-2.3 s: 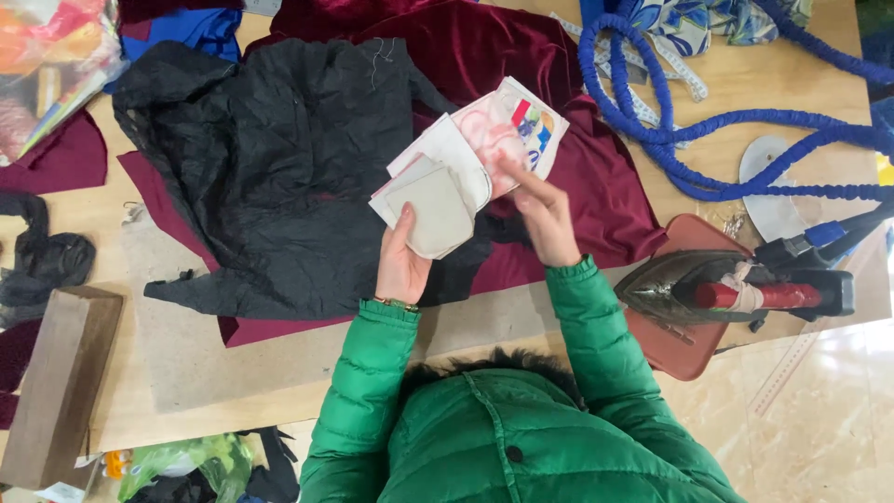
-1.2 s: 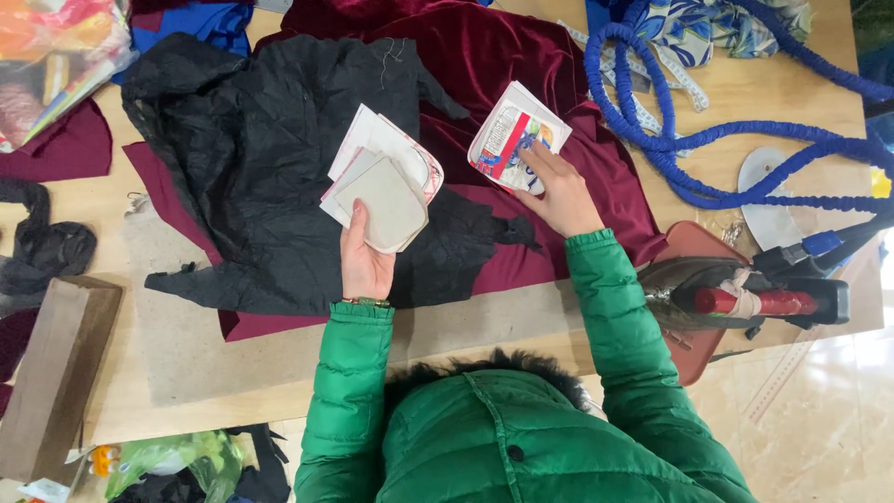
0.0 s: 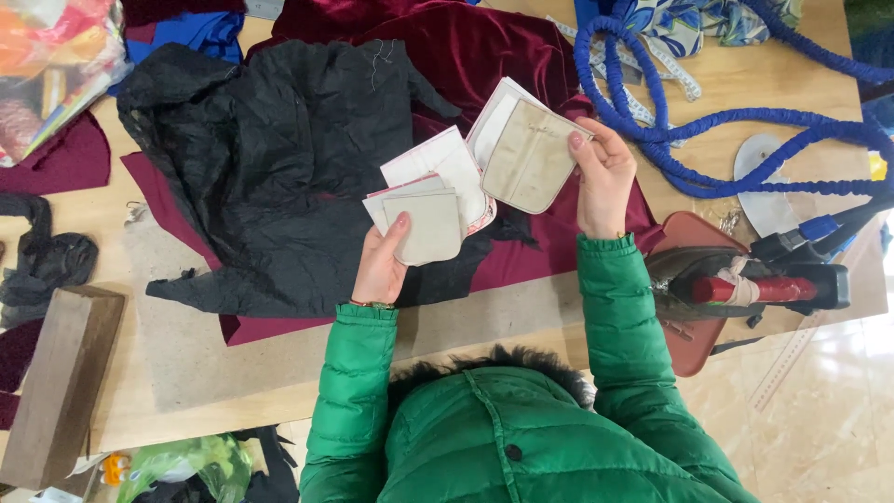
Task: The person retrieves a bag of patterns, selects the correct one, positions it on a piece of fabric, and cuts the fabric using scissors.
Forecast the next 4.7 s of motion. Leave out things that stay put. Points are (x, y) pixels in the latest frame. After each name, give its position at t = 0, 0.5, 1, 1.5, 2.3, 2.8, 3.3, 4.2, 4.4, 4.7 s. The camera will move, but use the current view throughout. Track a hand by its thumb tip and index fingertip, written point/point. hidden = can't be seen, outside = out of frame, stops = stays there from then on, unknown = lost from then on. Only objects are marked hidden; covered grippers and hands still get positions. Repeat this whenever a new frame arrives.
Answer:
fanned stack of paper patterns: (427, 203) (434, 214) (438, 243) (412, 232) (395, 219) (388, 212) (386, 211) (399, 211) stops
beige pattern with colorful printed back: (532, 156) (521, 179) (457, 220) (421, 206) (398, 192) (390, 184) (383, 183) (402, 181) stops
white rounded paper pattern: (503, 115) (503, 115) (503, 115) (577, 109) (445, 196) (437, 187) (435, 184) (451, 193) (457, 193) (457, 199)
pocket pattern with handwritten cross lines: hidden hidden hidden (510, 132) (510, 132) (532, 118) (605, 82) (566, 115) (560, 117) (504, 150)
left hand: (404, 212)/(408, 202) (420, 217)/(426, 209) (421, 245)/(424, 237) (390, 236)/(395, 227) (367, 225)/(370, 217) (358, 223)/(363, 214) (355, 223)/(360, 215) (370, 219)/(373, 209) stops
right hand: (571, 135)/(581, 118) (558, 143)/(563, 129) (532, 176)/(526, 173) (582, 144)/(589, 140) (501, 181)/(494, 177) (532, 141)/(582, 109) (642, 101)/(646, 102) (592, 134)/(600, 124) (586, 134)/(594, 125) (543, 158)/(546, 150)

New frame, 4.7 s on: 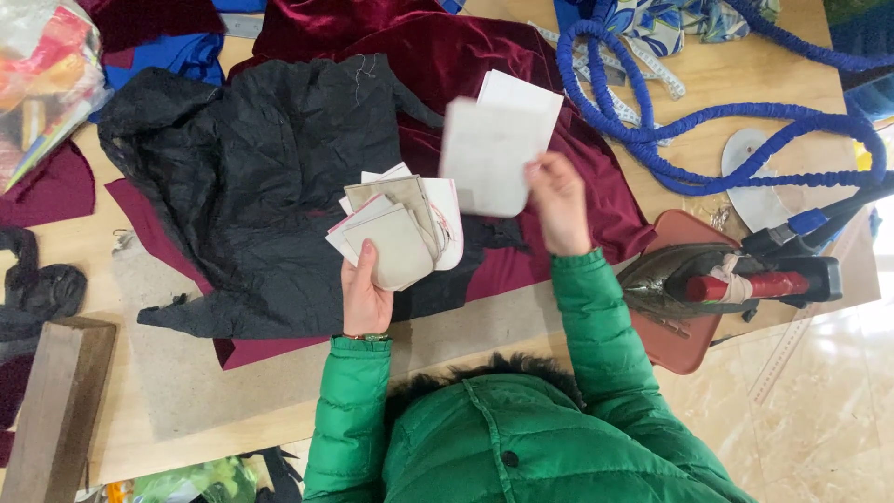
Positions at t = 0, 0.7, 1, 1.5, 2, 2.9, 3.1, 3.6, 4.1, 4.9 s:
fanned stack of paper patterns: (395, 228) (379, 223) (382, 223) (386, 222) (387, 221) (379, 223) (374, 221) (421, 180) (425, 180) (438, 181)
beige pattern with colorful printed back: (393, 198) (373, 192) (376, 193) (376, 190) (376, 189) (364, 190) (358, 187) (413, 140) (419, 142) (425, 147)
white rounded paper pattern: (446, 219) (422, 206) (426, 206) (428, 207) (428, 204) (413, 200) (408, 195) (464, 162) (469, 164) (470, 157)
pocket pattern with handwritten cross lines: (492, 159) (438, 211) (442, 211) (446, 213) (446, 212) hidden hidden hidden hidden (492, 176)
small white pattern with red letters: (521, 98) (525, 116) (531, 122) (531, 122) (540, 117) hidden hidden hidden hidden (530, 170)
plain white pocket pattern: hidden (492, 139) (492, 139) (492, 139) (492, 139) (522, 131) (527, 130) (583, 118) (533, 131) (523, 108)
left hand: (364, 239)/(367, 225) (347, 239)/(348, 227) (347, 237)/(350, 223) (351, 240)/(353, 224) (350, 238)/(353, 223) (351, 236)/(348, 222) (347, 235)/(341, 221) (403, 182)/(371, 159) (397, 185)/(392, 174) (405, 194)/(409, 183)
right hand: (532, 166)/(534, 158) (529, 136)/(572, 109) (572, 134)/(581, 127) (565, 144)/(575, 138) (559, 139)/(570, 145) (534, 156)/(568, 125) (546, 149)/(568, 132) (599, 150)/(603, 145) (563, 147)/(592, 127) (539, 163)/(535, 156)

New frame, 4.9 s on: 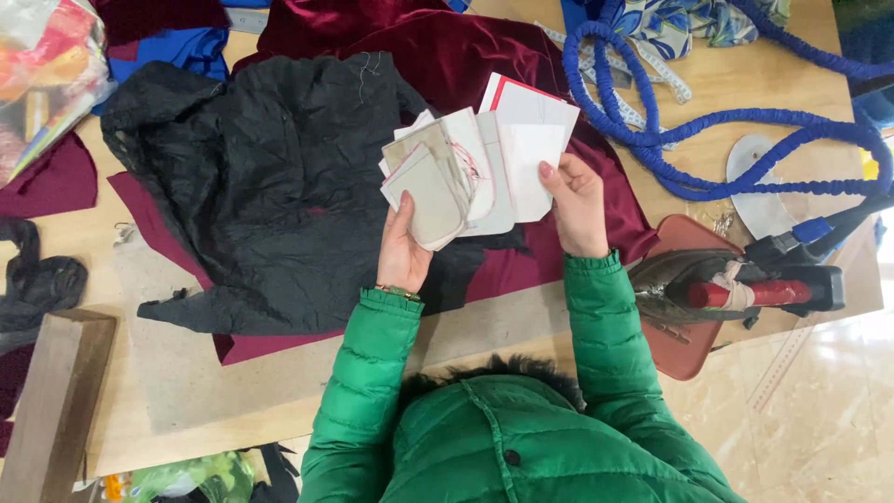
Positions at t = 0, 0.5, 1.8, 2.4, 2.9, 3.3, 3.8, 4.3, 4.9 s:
fanned stack of paper patterns: (440, 180) (426, 178) (413, 176) (446, 191) (432, 209) (421, 198) (504, 137) (509, 143) (509, 143)
beige pattern with colorful printed back: (427, 145) (405, 147) (395, 151) (437, 164) hidden hidden hidden hidden hidden
white rounded paper pattern: (472, 156) (453, 153) (452, 146) (493, 168) (473, 198) (462, 184) hidden hidden hidden
pocket pattern with handwritten cross lines: (494, 176) (481, 169) (534, 128) (532, 130) (532, 130) (532, 134) (630, 112) (555, 149) (366, 284)
small white pattern with red letters: (532, 170) (537, 141) (526, 179) hidden hidden hidden hidden hidden hidden
left hand: (406, 192)/(410, 181) (391, 199)/(393, 186) (382, 203)/(383, 186) (412, 206)/(408, 190) (405, 213)/(400, 200) (395, 200)/(389, 189) (489, 131)/(476, 119) (516, 181)/(508, 158) (344, 305)/(343, 296)
right hand: (542, 164)/(538, 157) (555, 135)/(587, 107) (563, 144)/(570, 131) (510, 174)/(505, 160) (527, 172)/(510, 166) (539, 164)/(575, 134) (628, 152)/(636, 152) (554, 190)/(559, 188) (432, 289)/(429, 288)

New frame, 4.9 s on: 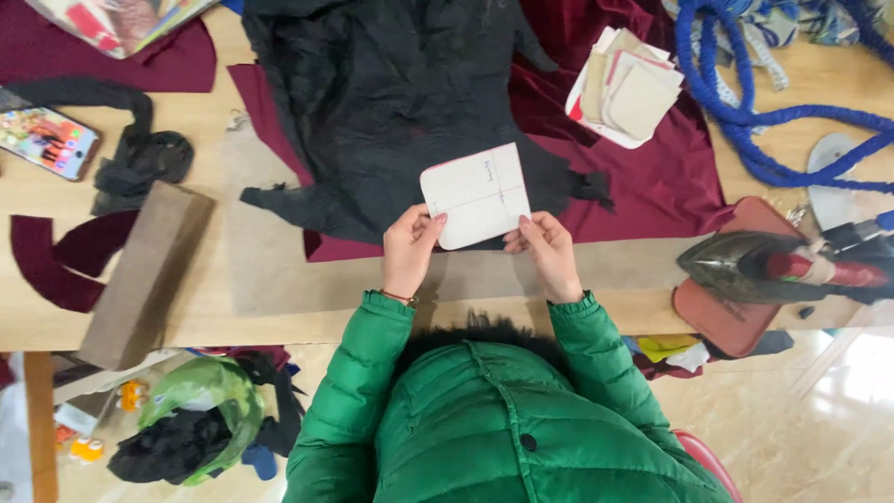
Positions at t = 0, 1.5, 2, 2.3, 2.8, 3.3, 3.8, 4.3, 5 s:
pocket pattern with handwritten cross lines: (475, 196) (456, 187) stops
left hand: (443, 218)/(441, 210) (428, 203)/(419, 165) (429, 206)/(429, 169) (431, 209)/(433, 174) (431, 213)/(418, 166) (429, 219)/(419, 177) (405, 245)/(404, 231) (382, 259)/(378, 243) (363, 257)/(344, 243)
right hand: (524, 219)/(518, 220) (501, 220)/(509, 213) (498, 222)/(506, 215) (498, 223)/(504, 216) (501, 227)/(507, 217) (501, 231)/(507, 219) (514, 238)/(520, 228) (507, 240)/(524, 213) (470, 242)/(475, 217)

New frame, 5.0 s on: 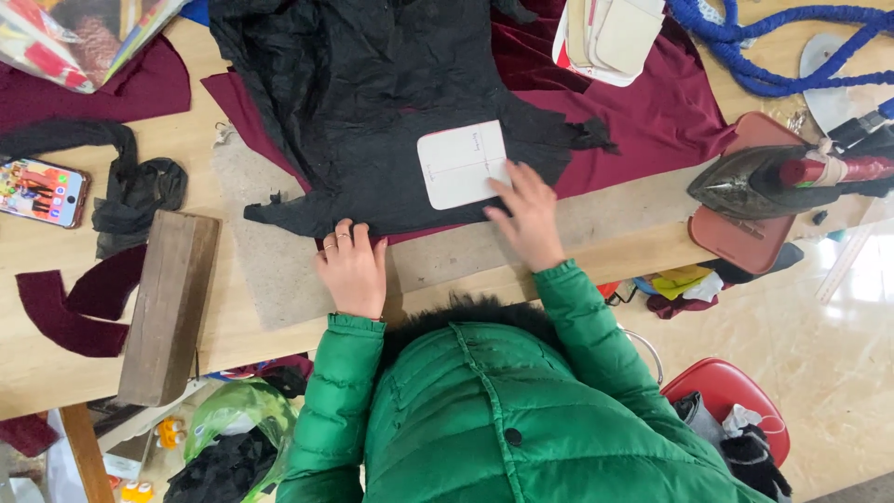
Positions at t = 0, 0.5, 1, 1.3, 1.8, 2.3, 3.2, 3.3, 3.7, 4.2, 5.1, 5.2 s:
pocket pattern with handwritten cross lines: (464, 163) (461, 169) (463, 169) (463, 169) (463, 169) (461, 171) (456, 173) (454, 174) (449, 175) (449, 175) (472, 156) (472, 156)
left hand: (384, 245)/(362, 234) (381, 246)/(362, 232) (374, 247)/(355, 239) (348, 242)/(319, 230) (317, 234)/(277, 232) (317, 242)/(279, 234) (428, 253)/(426, 214) (427, 253)/(423, 214) (429, 257)/(415, 212) (438, 246)/(420, 204) (461, 258)/(448, 210) (455, 254)/(440, 207)
right hand: (487, 208)/(488, 182) (466, 226)/(465, 197) (513, 201)/(514, 179) (570, 186)/(575, 180) (548, 182)/(553, 170) (480, 208)/(481, 182) (492, 198)/(501, 165) (492, 199)/(499, 166) (489, 201)/(497, 166) (490, 200)/(494, 167) (589, 175)/(593, 156) (590, 166)/(597, 148)

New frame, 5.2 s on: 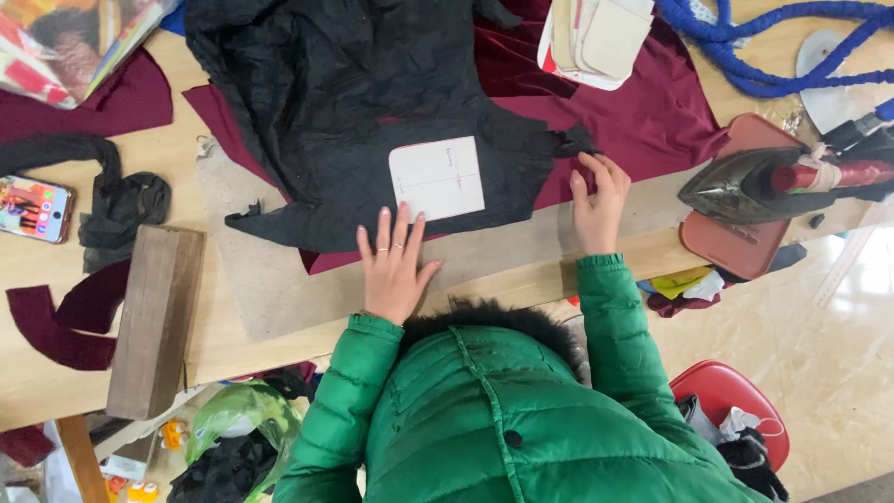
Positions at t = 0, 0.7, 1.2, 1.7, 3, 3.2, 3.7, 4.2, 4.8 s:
pocket pattern with handwritten cross lines: (437, 179) (437, 179) (437, 179) (437, 179) (424, 204) (425, 205) (442, 176) (460, 171) (460, 171)
left hand: (439, 264)/(423, 216) (379, 243)/(379, 241) (401, 244)/(399, 240) (406, 229)/(390, 204) (306, 311)/(281, 305) (262, 332)/(211, 326) (212, 307)/(133, 306) (416, 230)/(377, 192) (458, 162)/(419, 120)
right hand: (575, 172)/(582, 154) (544, 150)/(553, 144) (561, 131)/(571, 119) (548, 147)/(565, 114) (392, 217)/(380, 185) (371, 227)/(358, 198) (421, 193)/(420, 168) (518, 21)/outside outside

